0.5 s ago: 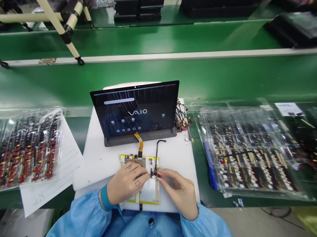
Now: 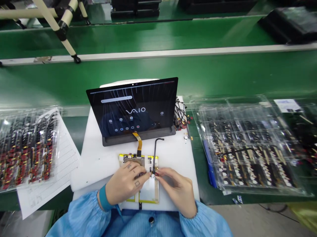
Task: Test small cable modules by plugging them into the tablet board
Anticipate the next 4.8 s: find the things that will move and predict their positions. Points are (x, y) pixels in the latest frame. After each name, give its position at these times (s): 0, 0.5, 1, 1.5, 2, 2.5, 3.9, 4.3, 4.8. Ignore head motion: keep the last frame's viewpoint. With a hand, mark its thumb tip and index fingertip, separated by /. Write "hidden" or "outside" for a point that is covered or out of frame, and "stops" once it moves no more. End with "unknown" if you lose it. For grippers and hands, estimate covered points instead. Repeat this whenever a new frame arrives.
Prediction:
white foam strip: (95, 172) (95, 172) (94, 171) (109, 188) (159, 189) (160, 189) hidden (160, 201) (161, 185)
left hand: (144, 176)/(151, 173) (146, 175)/(153, 171) (110, 169)/(112, 158) (103, 184)/(100, 170) (146, 184)/(154, 167) (148, 192)/(154, 170) unknown
right hand: (159, 174)/(156, 171) (157, 174)/(154, 171) (148, 156)/(149, 137) (166, 148)/(160, 132) (185, 144)/(179, 135) (180, 144)/(176, 136) (167, 121)/(163, 114) (168, 138)/(163, 137) (160, 106)/(166, 87)

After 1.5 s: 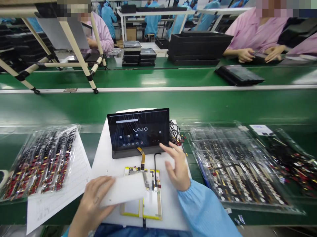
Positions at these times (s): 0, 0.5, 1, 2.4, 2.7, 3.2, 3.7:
white foam strip: (122, 189) (161, 195) (162, 194) hidden (162, 198) (163, 191) (163, 187)
left hand: (111, 194)/(113, 176) (149, 200)/(156, 179) (151, 206)/(156, 182) unknown
right hand: (165, 160)/(160, 146) (182, 159)/(176, 151) (178, 160)/(174, 153) (165, 139)/(162, 133) (167, 154)/(163, 153) (160, 127)/(163, 114) (173, 137)/(178, 124)

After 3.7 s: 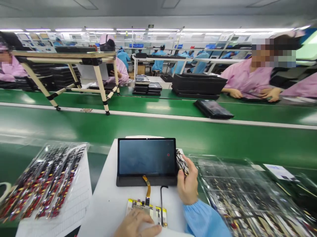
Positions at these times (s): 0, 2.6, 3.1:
white foam strip: (171, 233) (167, 235) outside
left hand: (152, 234)/(159, 226) outside/(159, 223) outside/(160, 226)
right hand: (180, 170)/(186, 157) (169, 160)/(173, 147) (171, 189)/(167, 189)

